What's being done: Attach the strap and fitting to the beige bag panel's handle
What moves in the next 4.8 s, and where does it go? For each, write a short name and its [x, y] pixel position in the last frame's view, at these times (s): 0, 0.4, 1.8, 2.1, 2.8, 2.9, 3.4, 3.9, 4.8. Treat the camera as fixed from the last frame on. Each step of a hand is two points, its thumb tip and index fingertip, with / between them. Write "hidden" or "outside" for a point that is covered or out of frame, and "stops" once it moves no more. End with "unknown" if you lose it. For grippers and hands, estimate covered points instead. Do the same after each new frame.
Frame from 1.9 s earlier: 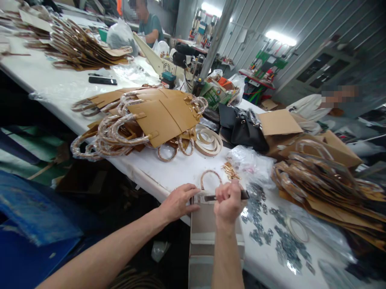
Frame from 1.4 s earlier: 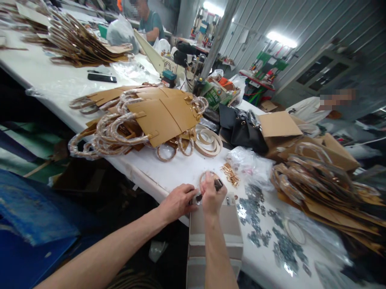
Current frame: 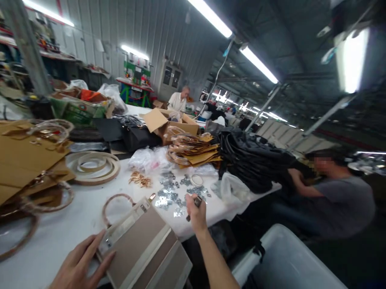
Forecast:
black metal hand tool: [194, 207] [216, 188] hidden hidden hidden hidden [205, 201] stops
beige bag panel with handle: [145, 250] [144, 248] [131, 269] [131, 269] [131, 269] [131, 269] [131, 269] [131, 269] [144, 263]
left hand: [107, 256]/[105, 233] [105, 257]/[103, 233] outside outside outside outside outside outside outside
right hand: [188, 196]/[191, 209] [212, 182]/[213, 184] unknown

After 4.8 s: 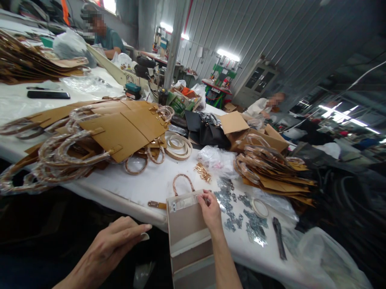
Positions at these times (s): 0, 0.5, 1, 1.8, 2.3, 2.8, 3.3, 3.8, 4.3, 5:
beige bag panel with handle: [192, 239] [193, 238] [183, 250] [194, 247] [198, 244] [196, 244] [195, 245] [195, 244] stops
strip of white tape: [145, 236] [148, 223] [150, 227] [76, 251] [132, 239] [147, 230] [146, 229] [146, 230] [147, 230] [122, 229]
left hand: [138, 238]/[152, 227] [143, 226]/[154, 210] [146, 232]/[153, 196] [154, 235]/[157, 241] [188, 237]/[195, 218] [191, 224]/[193, 200] [192, 226]/[193, 203] [191, 226]/[193, 204] [191, 226]/[194, 206] [180, 208]/[180, 190]
right hand: [199, 196]/[199, 197] [202, 196]/[206, 190] [178, 220]/[179, 203] [196, 206]/[195, 194] [203, 201]/[201, 193] [210, 197]/[208, 198] [206, 198]/[207, 190] [205, 198]/[203, 188] [202, 194]/[203, 191] [201, 197]/[205, 190]

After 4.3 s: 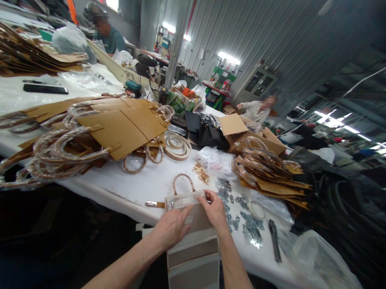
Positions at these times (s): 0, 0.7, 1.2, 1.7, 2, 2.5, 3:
beige bag panel with handle: [193, 242] [191, 244] [183, 259] [183, 259] [183, 259] [188, 247] [182, 235]
strip of white tape: [144, 230] [119, 228] [91, 226] [107, 229] [109, 266] [76, 213] [85, 213]
left hand: [188, 227]/[192, 207] [179, 208]/[179, 190] [162, 231]/[177, 199] [163, 251]/[162, 266] [133, 211]/[141, 209] [64, 224]/[82, 210] [86, 209]/[96, 200]
right hand: [200, 195]/[201, 192] [200, 198]/[203, 191] [170, 223]/[169, 226] [169, 253]/[167, 261] [181, 227]/[184, 219] [177, 204]/[177, 206] [174, 202]/[182, 199]

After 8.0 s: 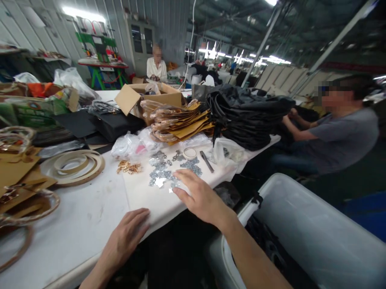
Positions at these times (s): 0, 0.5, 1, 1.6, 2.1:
pile of silver metal plates: [170, 170] [168, 167] [161, 174] stops
right hand: [174, 190]/[174, 173] [157, 191]/[166, 174] [170, 176]/[179, 163] [170, 194]/[168, 178] [185, 187]/[184, 172]

